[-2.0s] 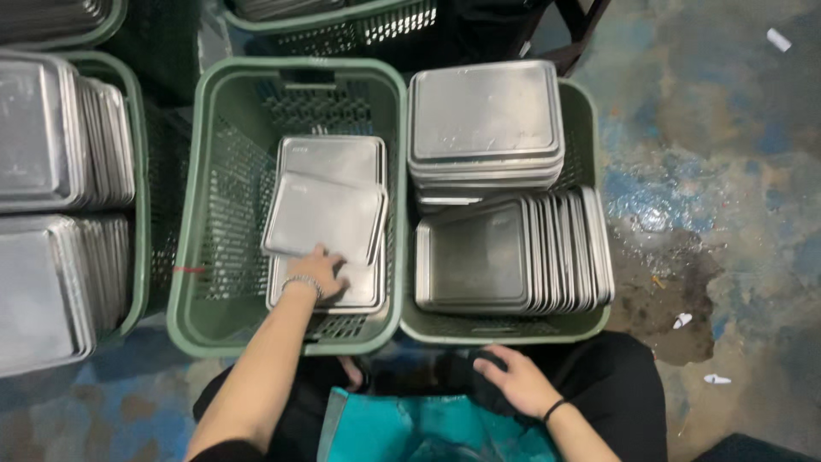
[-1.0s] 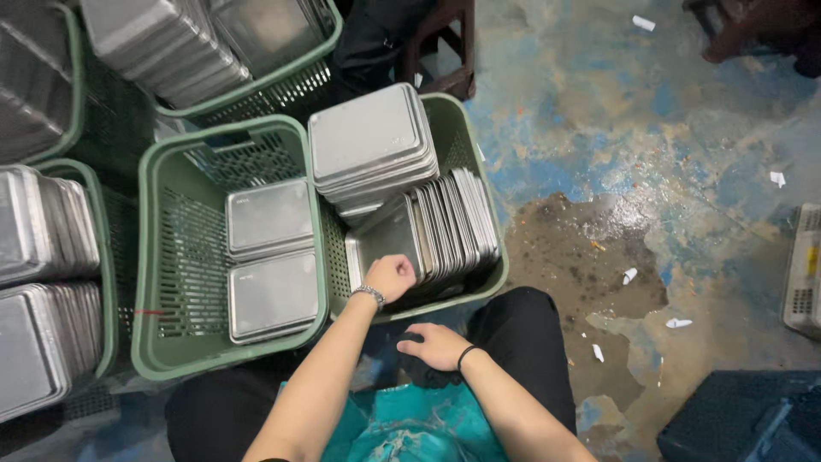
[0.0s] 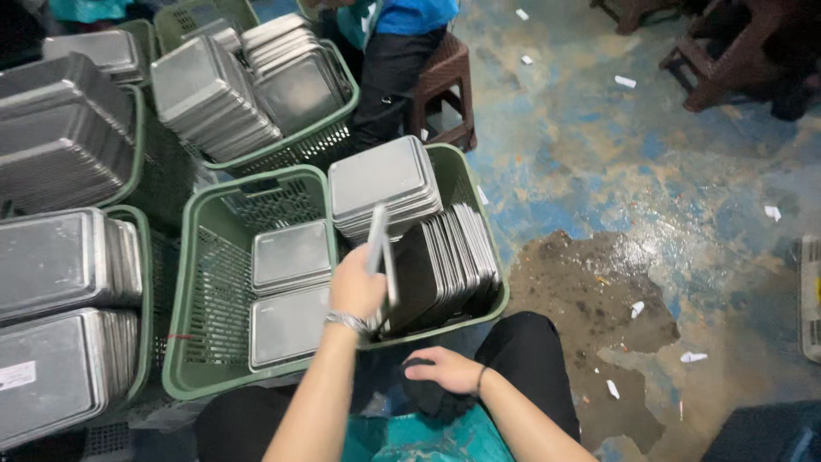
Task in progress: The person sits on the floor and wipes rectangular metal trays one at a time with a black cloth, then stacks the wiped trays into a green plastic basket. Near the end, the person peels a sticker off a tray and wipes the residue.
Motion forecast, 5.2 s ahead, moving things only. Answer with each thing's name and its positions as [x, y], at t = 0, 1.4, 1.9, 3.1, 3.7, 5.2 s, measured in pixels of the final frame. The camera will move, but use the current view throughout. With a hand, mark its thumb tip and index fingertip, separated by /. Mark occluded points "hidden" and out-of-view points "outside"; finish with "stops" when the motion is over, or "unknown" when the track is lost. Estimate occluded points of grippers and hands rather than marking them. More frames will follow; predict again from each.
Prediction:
black cloth: [434, 391] [468, 373] outside [402, 376] outside hidden
rectangular metal tray: [382, 263] [462, 437] [460, 416] [419, 440] [438, 439] [285, 249]
left hand: [377, 275]/[378, 247] [417, 371]/[438, 364] [391, 338]/[408, 331] [364, 342]/[407, 345] [391, 369]/[408, 357] [420, 273]/[395, 254]
right hand: [403, 374]/[399, 371] [469, 386]/[468, 349] [542, 453]/[536, 421] [414, 385]/[403, 358] outside [395, 443]/[380, 433]

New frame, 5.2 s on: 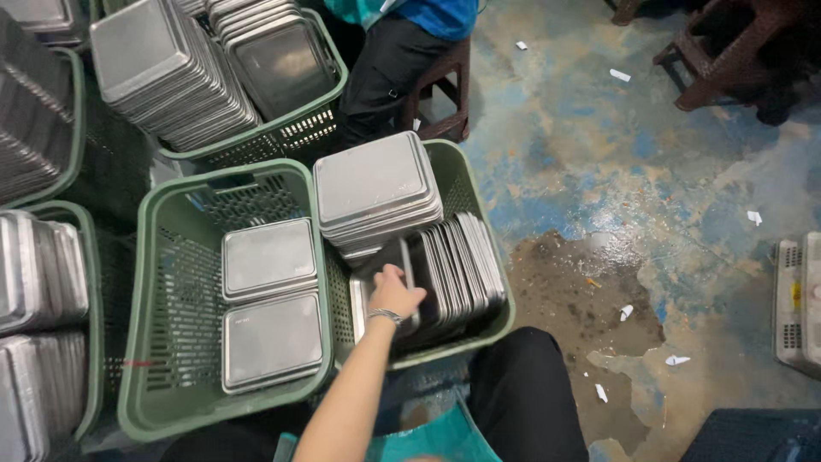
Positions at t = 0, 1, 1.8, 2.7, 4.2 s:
black cloth: hidden outside [478, 408] [378, 436] [386, 435]
rectangular metal tray: [395, 276] [461, 341] outside outside outside
left hand: [422, 291]/[394, 268] [422, 369]/[411, 336] [417, 404]/[434, 387] [370, 363]/[413, 370] [377, 381]/[412, 382]
right hand: outside outside/[628, 424] [482, 442]/[479, 392] outside outside/[382, 443]

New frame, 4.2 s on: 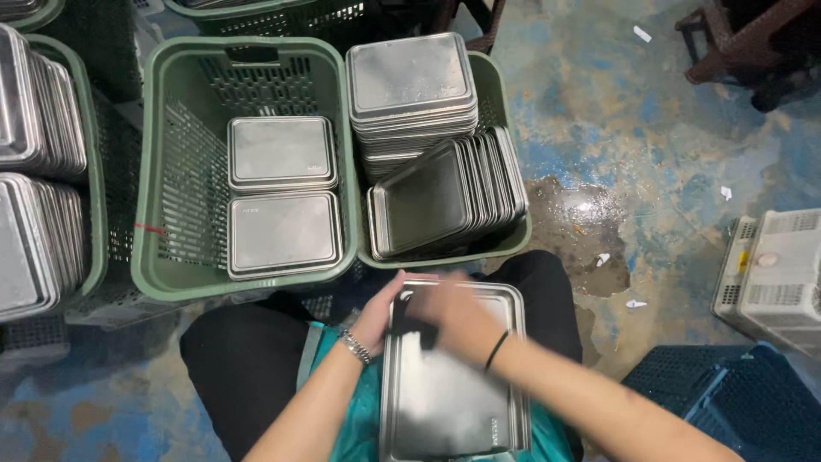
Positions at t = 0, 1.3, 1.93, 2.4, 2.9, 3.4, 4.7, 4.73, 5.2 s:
black cloth: [416, 316] [386, 331] [411, 334] [448, 376] [659, 354] [475, 315] [397, 312] [412, 300] [488, 334]
rectangular metal tray: [454, 372] [286, 223] [285, 231] stops
rectangular metal tray: [417, 203] [417, 203] [398, 182] [508, 152] [479, 217] [487, 371] [440, 351] [439, 353] [455, 374]
left hand: [404, 271]/[436, 278] [325, 193]/[320, 185] [430, 192]/[408, 182] [504, 210]/[517, 206] [445, 240]/[434, 212] [435, 299]/[454, 300] [396, 253]/[430, 258] [396, 256]/[428, 261] [415, 278]/[441, 283]
right hand: [426, 345]/[412, 322] [398, 348]/[372, 322] [419, 335]/[394, 328] [459, 396]/[446, 368] [681, 364]/[671, 303] [454, 353]/[432, 316] [426, 349]/[409, 331] [431, 346]/[418, 325] [500, 351]/[497, 323]

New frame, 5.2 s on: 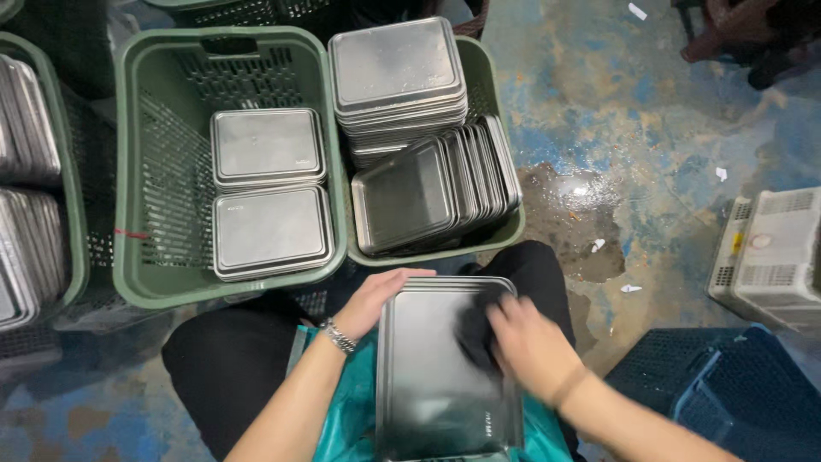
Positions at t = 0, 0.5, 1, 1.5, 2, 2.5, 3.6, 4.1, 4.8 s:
black cloth: [480, 329] [403, 315] [496, 373] [371, 399] [378, 356] [367, 234] [292, 198] [438, 350] [429, 342]
rectangular metal tray: [448, 370] [449, 366] [455, 372] [250, 187] [268, 229] stops
left hand: [405, 274]/[432, 278] [387, 258]/[431, 275] [413, 286]/[431, 284] [221, 270]/[223, 225] [311, 240]/[295, 227] [269, 179]/[263, 181] [259, 159]/[259, 159] [390, 195]/[388, 187] [445, 187]/[426, 185]
right hand: [493, 345]/[488, 317] [409, 351]/[410, 320] [518, 392]/[521, 380] [383, 412]/[375, 389] [388, 365]/[376, 345] [376, 211]/[367, 193] [286, 180]/[282, 175] [428, 337]/[414, 333] [415, 333]/[402, 322]

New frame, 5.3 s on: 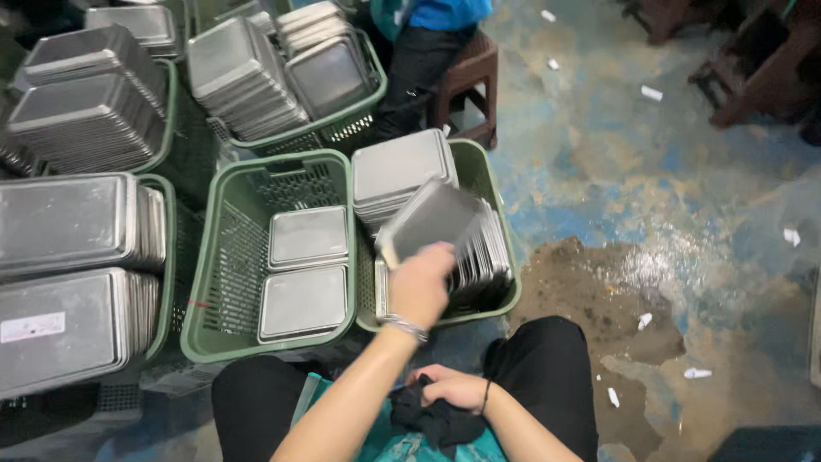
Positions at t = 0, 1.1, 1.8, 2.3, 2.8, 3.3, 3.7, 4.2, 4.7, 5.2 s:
black cloth: [434, 416] [444, 389] [595, 432] [421, 450] [442, 381] [487, 386] [384, 246] [313, 221] [315, 218] [262, 295]
rectangular metal tray: [431, 226] [490, 412] [481, 411] [423, 408] [424, 402] [434, 396] [439, 358] hidden hidden hidden
left hand: [437, 268]/[450, 258] [428, 350]/[443, 352] [416, 351]/[430, 345] [404, 324]/[432, 320] [408, 341]/[429, 326] [419, 339]/[435, 326] [427, 328]/[440, 316] [415, 311]/[428, 302] unknown
right hand: [418, 405]/[400, 396] [413, 412]/[396, 383] [575, 405]/[561, 405] outside [444, 387]/[437, 357] [498, 420]/[485, 377] [386, 251]/[383, 222] [307, 231]/[310, 212] [316, 223]/[311, 202] [258, 290]/[262, 276]

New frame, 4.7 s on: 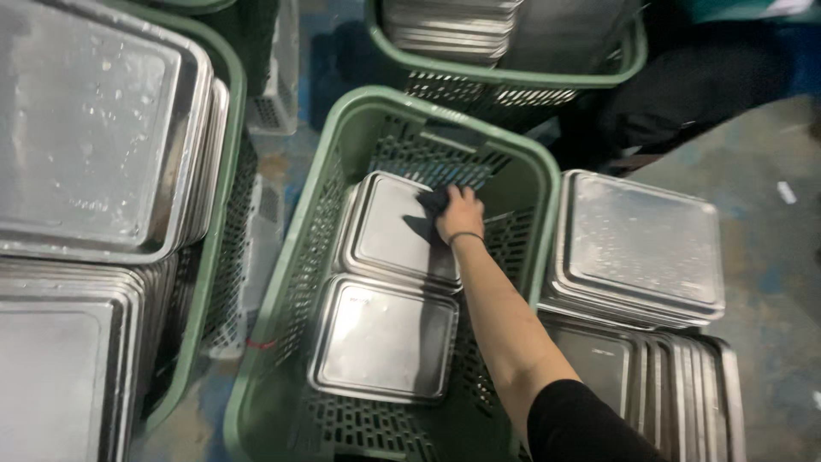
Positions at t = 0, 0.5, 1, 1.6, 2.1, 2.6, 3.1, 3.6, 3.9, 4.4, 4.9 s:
black cloth: [436, 205] [352, 332] outside outside outside outside outside outside outside outside outside
rectangular metal tray: hidden hidden outside outside outside outside outside outside [459, 268] [449, 251] [449, 251]
right hand: [436, 214]/[439, 177] [357, 333]/[351, 290] outside outside outside outside outside outside outside outside outside

